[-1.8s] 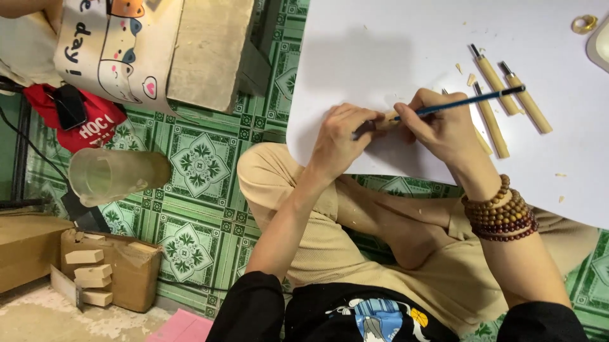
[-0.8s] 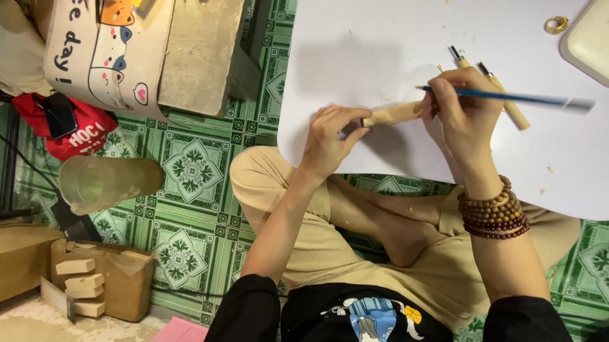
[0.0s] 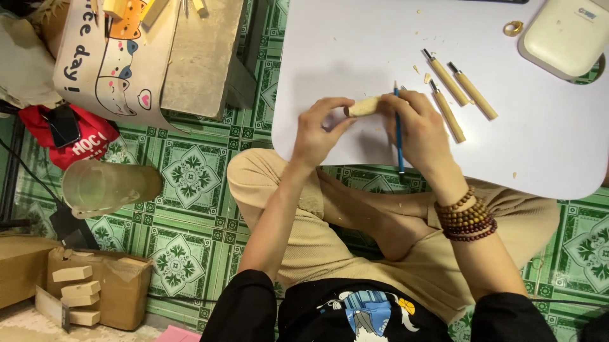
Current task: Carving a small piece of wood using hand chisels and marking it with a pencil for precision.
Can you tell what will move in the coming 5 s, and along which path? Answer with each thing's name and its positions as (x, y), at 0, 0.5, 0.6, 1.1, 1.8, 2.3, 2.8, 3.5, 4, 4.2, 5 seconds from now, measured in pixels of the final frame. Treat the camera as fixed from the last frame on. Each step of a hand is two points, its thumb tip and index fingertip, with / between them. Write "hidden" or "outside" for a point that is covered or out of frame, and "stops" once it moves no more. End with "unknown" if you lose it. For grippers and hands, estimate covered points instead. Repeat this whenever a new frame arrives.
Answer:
small carved wood piece: (366, 106) (359, 124) (359, 127) (357, 130) (357, 134) stops
blue pencil: (399, 133) (440, 152) (442, 153) (448, 135) (452, 140) (454, 140) (427, 168) (408, 179) stops
left hand: (356, 122)/(354, 104) (366, 135)/(369, 107) (366, 138)/(368, 118) (368, 142)/(367, 116) (358, 140)/(358, 124) (352, 146)/(358, 133) (355, 142)/(359, 126) stops
right hand: (390, 111)/(384, 100) (411, 122)/(403, 110) (413, 127)/(411, 118) (404, 121)/(400, 118) (408, 127)/(402, 127) (410, 125)/(408, 126) (385, 142)/(388, 144) (378, 156)/(378, 151) (376, 149)/(380, 149) stops

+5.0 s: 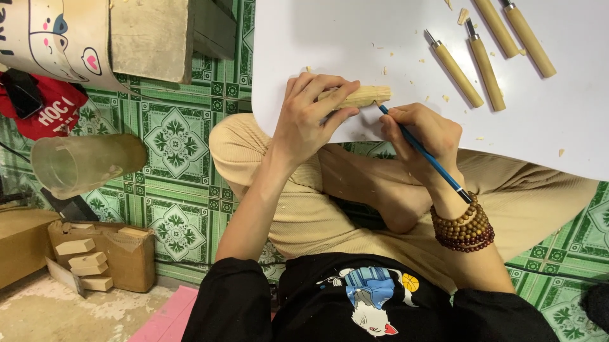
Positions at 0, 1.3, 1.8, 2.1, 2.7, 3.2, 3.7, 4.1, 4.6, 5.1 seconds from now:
small carved wood piece: (356, 96) (356, 101) outside outside outside (316, 9) (457, 0) (455, 47) (463, 97) (454, 103)
blue pencil: (424, 153) (500, 191) hidden outside hidden hidden hidden hidden hidden hidden
left hand: (358, 106)/(360, 84) (358, 110)/(360, 84) (308, 17)/outside (297, 1)/outside (284, 22)/outside (339, 32)/outside (443, 106)/(428, 33) (409, 102)/(397, 26) (481, 130)/(499, 87) (476, 124)/(470, 61)
right hand: (385, 116)/(389, 118) (431, 99)/(428, 101) (437, 66)/(435, 46) (434, 59)/(431, 28) (485, 38)/(494, 22) (496, 28)/(508, 8) (468, 45)/outside (501, 62)/(461, 12) (449, 90)/(421, 63) (436, 104)/(417, 89)

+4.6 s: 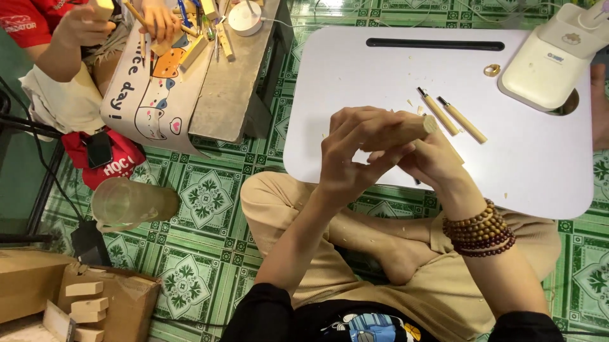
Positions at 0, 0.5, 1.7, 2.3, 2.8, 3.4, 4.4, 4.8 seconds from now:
small carved wood piece: (400, 133) (393, 131) (391, 137) (398, 133) (373, 152) (359, 155) (344, 159) (347, 159)
left hand: (409, 145)/(402, 116) (408, 145)/(393, 110) (372, 143)/(371, 118) (382, 175)/(378, 145) (371, 179)/(353, 120) (369, 169)/(341, 143) (350, 139)/(363, 144) (368, 140)/(368, 146)
right hand: (397, 136)/(382, 123) (396, 151)/(385, 142) (411, 140)/(391, 130) (418, 140)/(409, 116) (382, 148)/(372, 112) (392, 163)/(388, 142) (385, 179)/(389, 171) (394, 183)/(400, 175)

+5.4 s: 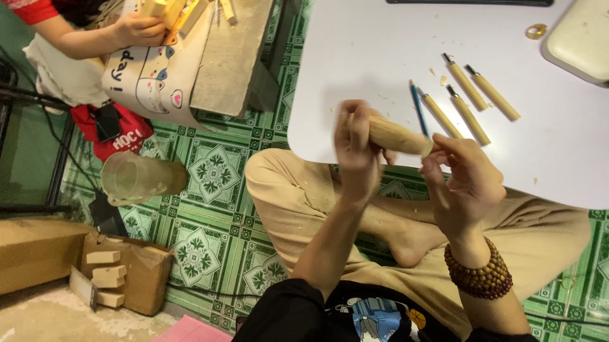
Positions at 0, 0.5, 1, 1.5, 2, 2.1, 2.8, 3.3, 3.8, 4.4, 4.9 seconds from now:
small carved wood piece: (392, 136) (384, 124) (385, 123) (372, 122) (369, 123) (369, 124) (384, 143) (386, 148) (385, 152) (392, 147) (394, 156)
wooden-handled chisel: (440, 114) (440, 114) (440, 114) (440, 114) (464, 122) (470, 116) (416, 126) (393, 125) (381, 126) (395, 138) (384, 143)
left hand: (364, 115)/(371, 112) (366, 113)/(357, 120) (388, 131)/(385, 108) (374, 125)/(373, 112) (369, 123)/(376, 110) (369, 124)/(376, 109) (405, 152)/(402, 122) (407, 157)/(404, 135) (407, 154)/(395, 160) (409, 160)/(397, 141) (411, 165)/(398, 149)
right hand: (423, 158)/(438, 137) (421, 137)/(431, 107) (423, 122)/(421, 97) (442, 120)/(447, 110) (459, 128)/(465, 120) (459, 131)/(468, 120) (414, 159)/(406, 140) (413, 165)/(404, 144) (405, 168)/(407, 145) (420, 167)/(414, 162) (417, 170)/(411, 167)

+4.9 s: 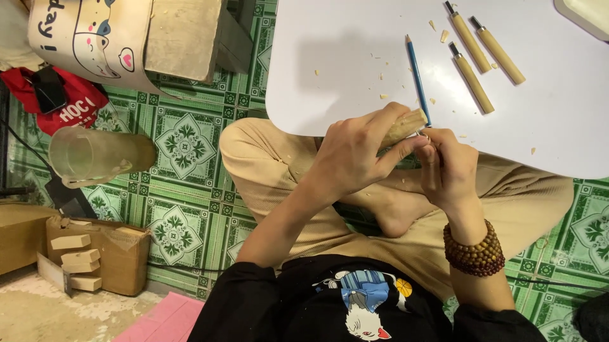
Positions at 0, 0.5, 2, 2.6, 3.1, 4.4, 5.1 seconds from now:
small carved wood piece: (400, 129) (393, 129) (376, 117) (378, 117) (362, 107) (343, 98) (350, 104)
blue pencil: (418, 81) (418, 81) (418, 81) (418, 81) (418, 81) hidden (448, 99)
wooden-handled chisel: (423, 139) (417, 136) (417, 118) (421, 116) (423, 90) (435, 51) (435, 51)
left hand: (420, 141)/(405, 121) (410, 140)/(402, 121) (364, 111)/(385, 105) (365, 111)/(387, 106) (369, 118)/(369, 94) (347, 108)/(353, 91) (349, 116)/(362, 97)
right hand: (421, 142)/(412, 138) (415, 143)/(410, 132) (415, 119)/(412, 128) (418, 114)/(416, 130) (419, 97)/(433, 76) unknown

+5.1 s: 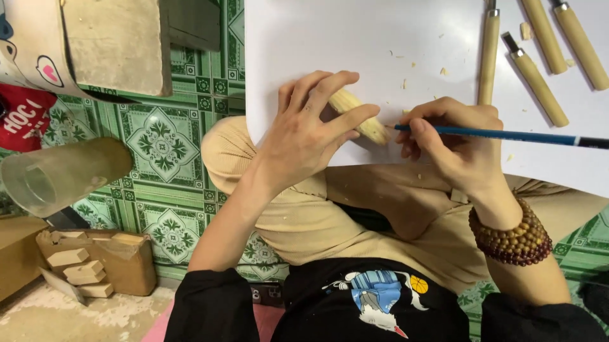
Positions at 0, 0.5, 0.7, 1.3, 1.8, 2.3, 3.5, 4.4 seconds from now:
small carved wood piece: (359, 116) (358, 122) (359, 121) (358, 122) (358, 120) (356, 121) (347, 117) (339, 112)
blue pencil: (502, 136) (503, 135) (502, 134) (501, 130) (496, 128) (515, 131) (575, 150) (390, 88)
left hand: (357, 130)/(375, 110) (355, 129)/(373, 109) (354, 129)/(373, 110) (352, 129)/(372, 111) (355, 131)/(373, 111) (363, 136)/(369, 111) (358, 125)/(352, 98) (348, 120)/(333, 88)
right hand: (409, 127)/(404, 124) (407, 130)/(402, 127) (408, 131)/(402, 132) (407, 132)/(401, 133) (409, 129)/(403, 130) (428, 114)/(423, 113) (492, 104)/(479, 76) (415, 60)/(416, 39)

